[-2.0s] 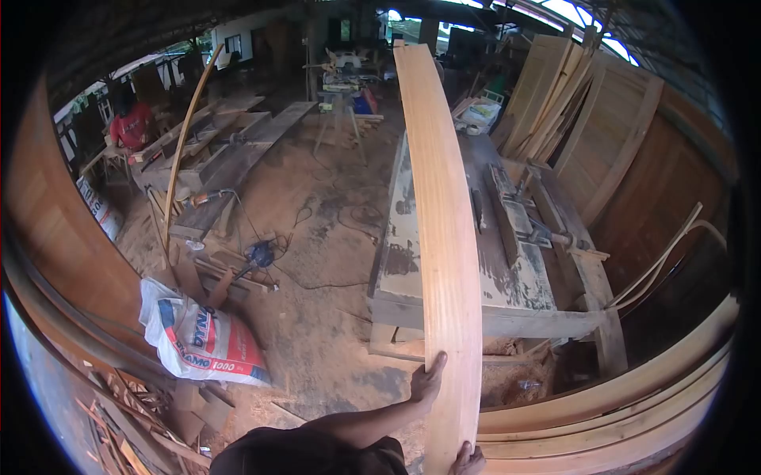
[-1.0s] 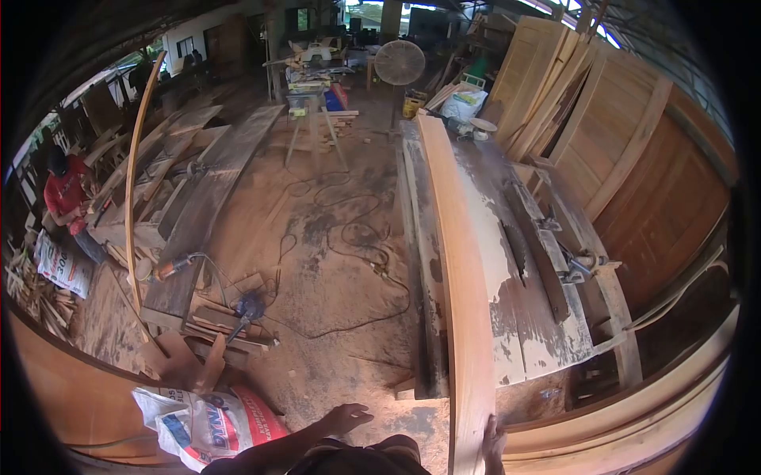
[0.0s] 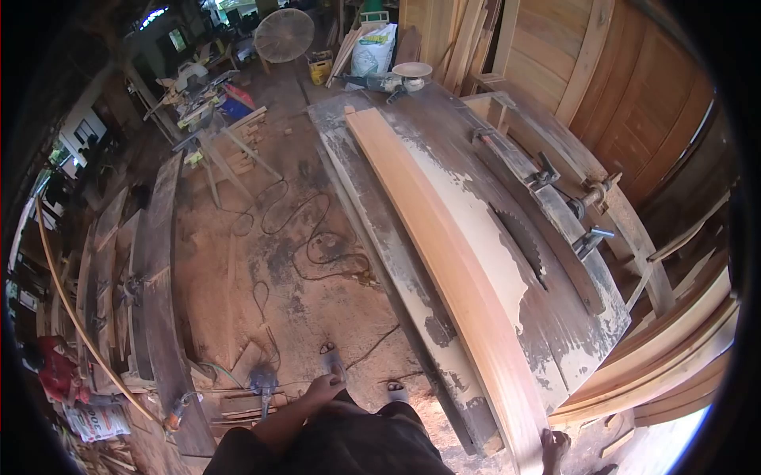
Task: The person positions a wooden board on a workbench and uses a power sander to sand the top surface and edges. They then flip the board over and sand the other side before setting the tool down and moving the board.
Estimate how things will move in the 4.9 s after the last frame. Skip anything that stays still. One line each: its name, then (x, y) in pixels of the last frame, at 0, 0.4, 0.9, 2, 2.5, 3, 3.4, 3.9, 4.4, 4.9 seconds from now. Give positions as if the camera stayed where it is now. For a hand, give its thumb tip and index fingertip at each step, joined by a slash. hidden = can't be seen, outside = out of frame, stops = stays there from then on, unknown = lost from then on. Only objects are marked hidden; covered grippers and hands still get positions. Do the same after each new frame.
long wooden board: (466, 285) (435, 231) (416, 198) (343, 104) (343, 93) (347, 90) stops
small wood offcut: (350, 109) (338, 108) (344, 105) (327, 92) (332, 90) (329, 85) (332, 86) (319, 104) hidden hidden
left hand: (347, 385)/(340, 379) (290, 337)/(291, 346) (235, 267)/(235, 273) (322, 95)/(331, 91) (327, 89)/(335, 91) (325, 85)/(333, 85) (328, 87)/(336, 85) (323, 100)/(322, 105) (328, 93)/(329, 99) (334, 112)/(336, 117)
right hand: (548, 432)/(552, 436) (447, 317)/(481, 287) (419, 268)/(447, 239) (326, 109)/(344, 95) (328, 106)/(344, 94) (326, 99)/(342, 90) stops

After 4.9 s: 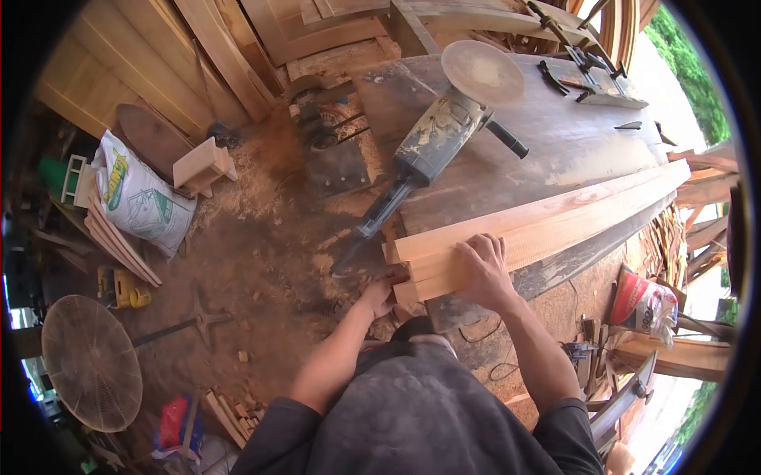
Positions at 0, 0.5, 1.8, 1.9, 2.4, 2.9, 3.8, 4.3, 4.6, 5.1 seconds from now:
long wooden board: (565, 220) (583, 218) (612, 207) (613, 203) (596, 222) (556, 195) stops
power disc sander: (438, 139) (438, 139) (407, 121) (373, 152) (242, 319) (353, 371) (568, 322) (556, 305) (549, 303) (576, 287)
left hand: (402, 278)/(407, 274) (296, 242)/(300, 252) (436, 133)/(439, 140) (396, 153)/(401, 163) (289, 370)/(287, 374) (376, 465)/(376, 459) (558, 355)/(552, 347) (507, 325)/(497, 305) (494, 320)/(490, 295) (525, 283)/(526, 271)
right hand: (459, 288)/(460, 245) (433, 299)/(446, 252) (478, 279)/(482, 253) (477, 283)/(479, 257) (443, 304)/(446, 280) (412, 403)/(404, 370) (592, 389)/(586, 362) (587, 376)/(598, 341) (586, 372)/(596, 337) (593, 358)/(603, 328)

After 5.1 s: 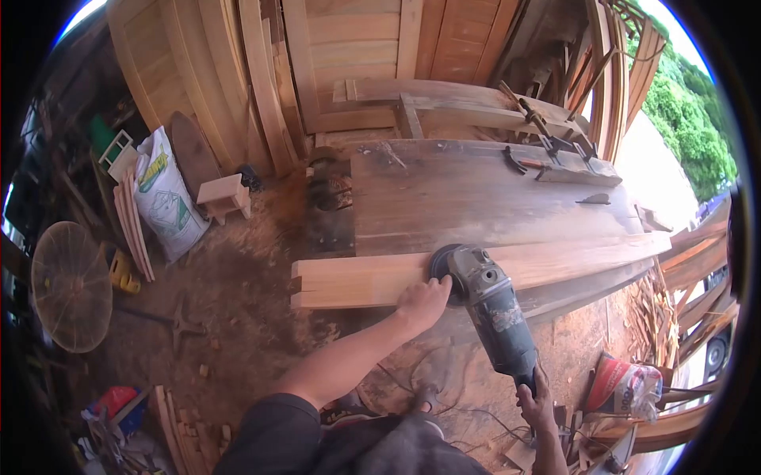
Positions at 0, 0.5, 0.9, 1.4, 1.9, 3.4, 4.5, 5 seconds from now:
power disc sander: (497, 315) (368, 321) (354, 320) (359, 321) (463, 325) (397, 329) (557, 304) (481, 317)
left hand: (437, 296)/(438, 286) (303, 319)/(303, 304) (293, 320)/(291, 309) (291, 319)/(292, 307) (401, 313)/(402, 304) (328, 325)/(330, 307) (515, 284)/(514, 277) (419, 317)/(415, 292)
right hand: (521, 387)/(535, 362) (425, 396)/(436, 363) (413, 397)/(427, 367) (412, 397)/(428, 368) (494, 403)/(506, 382) (446, 399)/(457, 371) (577, 367)/(581, 350) (524, 380)/(530, 351)

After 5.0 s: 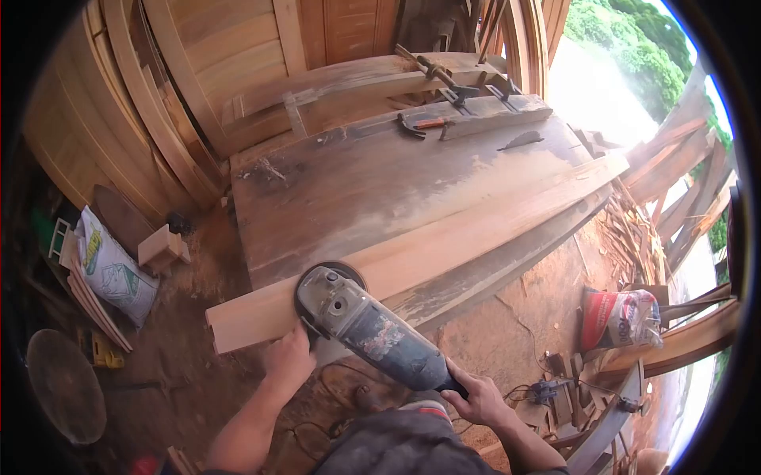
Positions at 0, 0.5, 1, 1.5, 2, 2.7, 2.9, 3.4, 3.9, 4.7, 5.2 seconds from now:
power disc sander: (375, 335) (541, 262) (509, 274) (361, 323) (256, 348) (310, 340) (362, 329) (528, 270) (546, 258) (582, 229) (594, 208)
left hand: (308, 347)/(297, 322) (492, 248)/(490, 242) (456, 266)/(454, 259) (295, 331)/(293, 325) (214, 366)/(209, 354) (255, 355)/(253, 347) (295, 340)/(292, 330) (474, 269)/(468, 264) (494, 259)/(487, 249) (545, 225)/(539, 220) (563, 201)/(558, 199)
right hand: (445, 395)/(448, 359) (574, 324)/(575, 304) (550, 340)/(549, 323) (432, 386)/(437, 360) (328, 402)/(331, 370) (380, 404)/(399, 370) (436, 392)/(439, 360) (571, 325)/(569, 305) (585, 309)/(582, 286) (614, 277)/(610, 263) (624, 248)/(618, 241)

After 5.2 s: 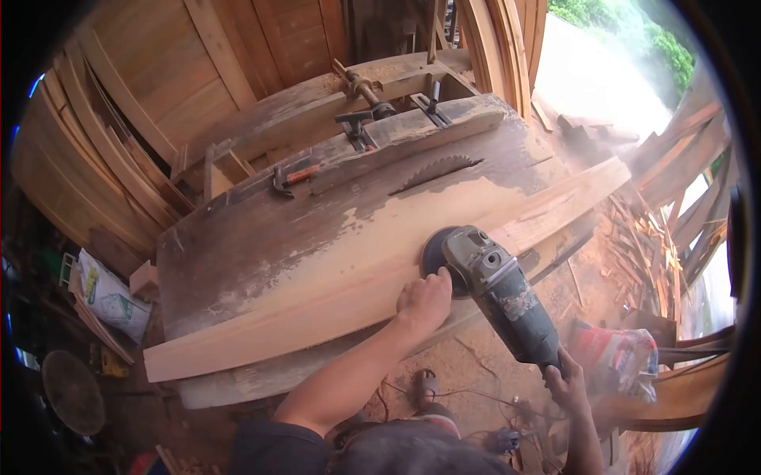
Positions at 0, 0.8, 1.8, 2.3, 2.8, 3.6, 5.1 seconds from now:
power disc sander: (507, 297) (287, 370) (390, 345) (208, 380) (351, 360) (591, 248) (455, 331)
left hand: (439, 290)/(436, 283) (250, 378)/(237, 368) (319, 353)/(316, 345) (189, 391)/(182, 382) (290, 359)/(288, 347) (428, 307)/(412, 265) (383, 324)/(380, 317)
right hand: (548, 368)/(552, 342) (350, 430)/(358, 392) (468, 405)/(474, 404) (256, 430)/(254, 396) (412, 431)/(426, 394) (602, 316)/(611, 295) (507, 399)/(515, 372)

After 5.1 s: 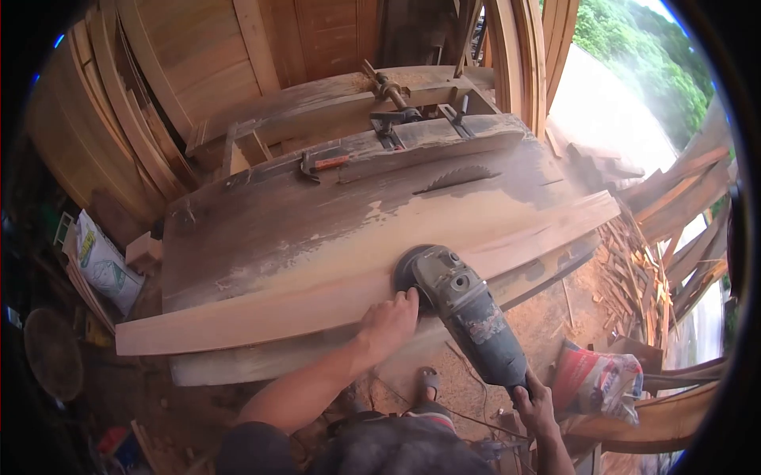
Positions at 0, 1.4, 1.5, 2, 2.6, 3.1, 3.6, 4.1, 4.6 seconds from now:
power disc sander: (473, 321) (258, 352) (239, 355) (387, 341) (585, 270) (591, 259) (528, 287) (370, 341) (270, 349)
left hand: (408, 309)/(405, 302) (221, 360)/(208, 346) (209, 361)/(196, 345) (326, 341)/(316, 320) (544, 248)/(543, 238) (557, 242)/(550, 227) (477, 272)/(469, 251) (313, 336)/(300, 313) (229, 353)/(218, 338)
right hand: (516, 389)/(522, 366) (319, 411)/(326, 374) (292, 412)/(296, 372) (436, 413)/(452, 377) (602, 331)/(605, 314) (607, 318)/(609, 303) (550, 359)/(560, 336) (419, 413)/(437, 377) (323, 410)/(335, 370)

